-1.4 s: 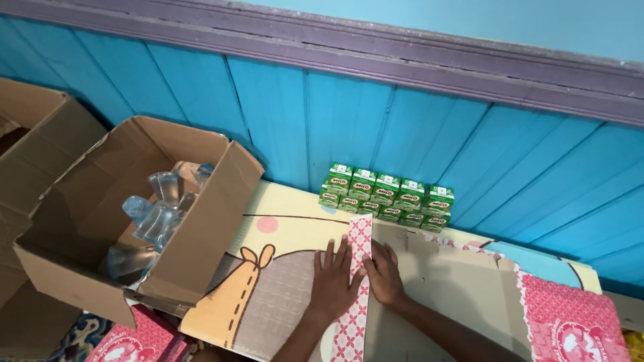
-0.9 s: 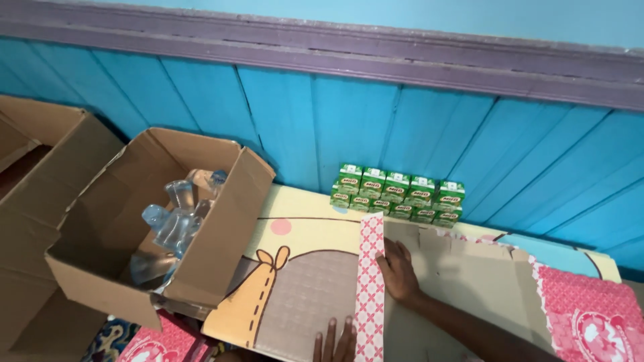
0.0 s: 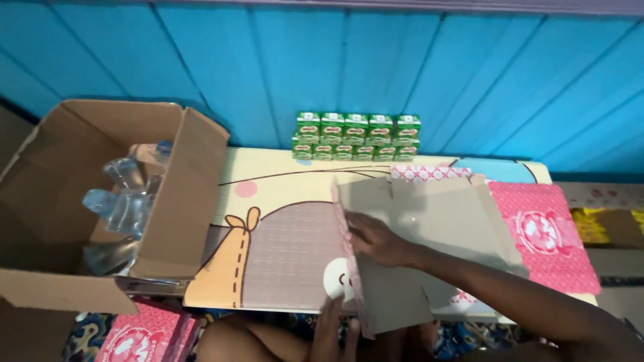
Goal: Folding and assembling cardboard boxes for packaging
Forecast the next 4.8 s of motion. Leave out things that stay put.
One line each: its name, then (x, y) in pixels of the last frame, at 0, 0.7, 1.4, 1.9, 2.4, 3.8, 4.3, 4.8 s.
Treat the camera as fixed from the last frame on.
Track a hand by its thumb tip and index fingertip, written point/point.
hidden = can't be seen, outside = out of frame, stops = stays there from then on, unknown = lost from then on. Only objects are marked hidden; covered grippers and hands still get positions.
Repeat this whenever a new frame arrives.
flat cardboard box blank with pink pattern and grey inside: (425, 244) (417, 243) (409, 251) (381, 257) (391, 248) (399, 244) stops
left hand: (358, 324)/(344, 296) (346, 277)/(333, 243) (329, 284)/(309, 253) (304, 284)/(285, 258) (313, 259)/(297, 221) (325, 250)/(317, 225) (327, 253)/(315, 230) (317, 249)/(309, 225)
right hand: (353, 237)/(344, 219) (502, 215)/(513, 203) (489, 209)/(504, 192) (335, 245)/(335, 236) (310, 259)/(310, 217) (314, 255)/(315, 226) (312, 257)/(312, 223) (311, 264)/(314, 232)

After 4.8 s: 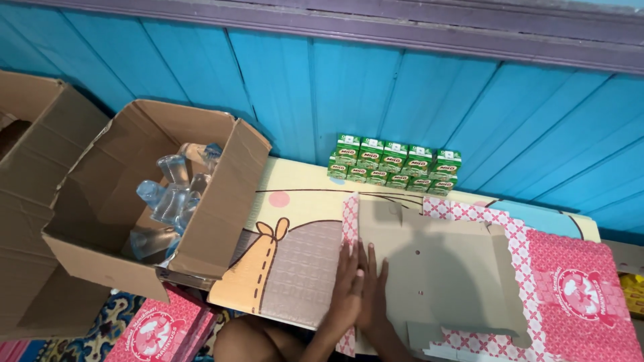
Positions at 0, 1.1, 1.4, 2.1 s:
flat cardboard box blank with pink pattern and grey inside: (435, 277) (433, 269) (432, 264) (434, 264)
left hand: (352, 270)/(347, 244) (347, 273)/(342, 251) (361, 275)/(352, 250) (366, 285)/(351, 256)

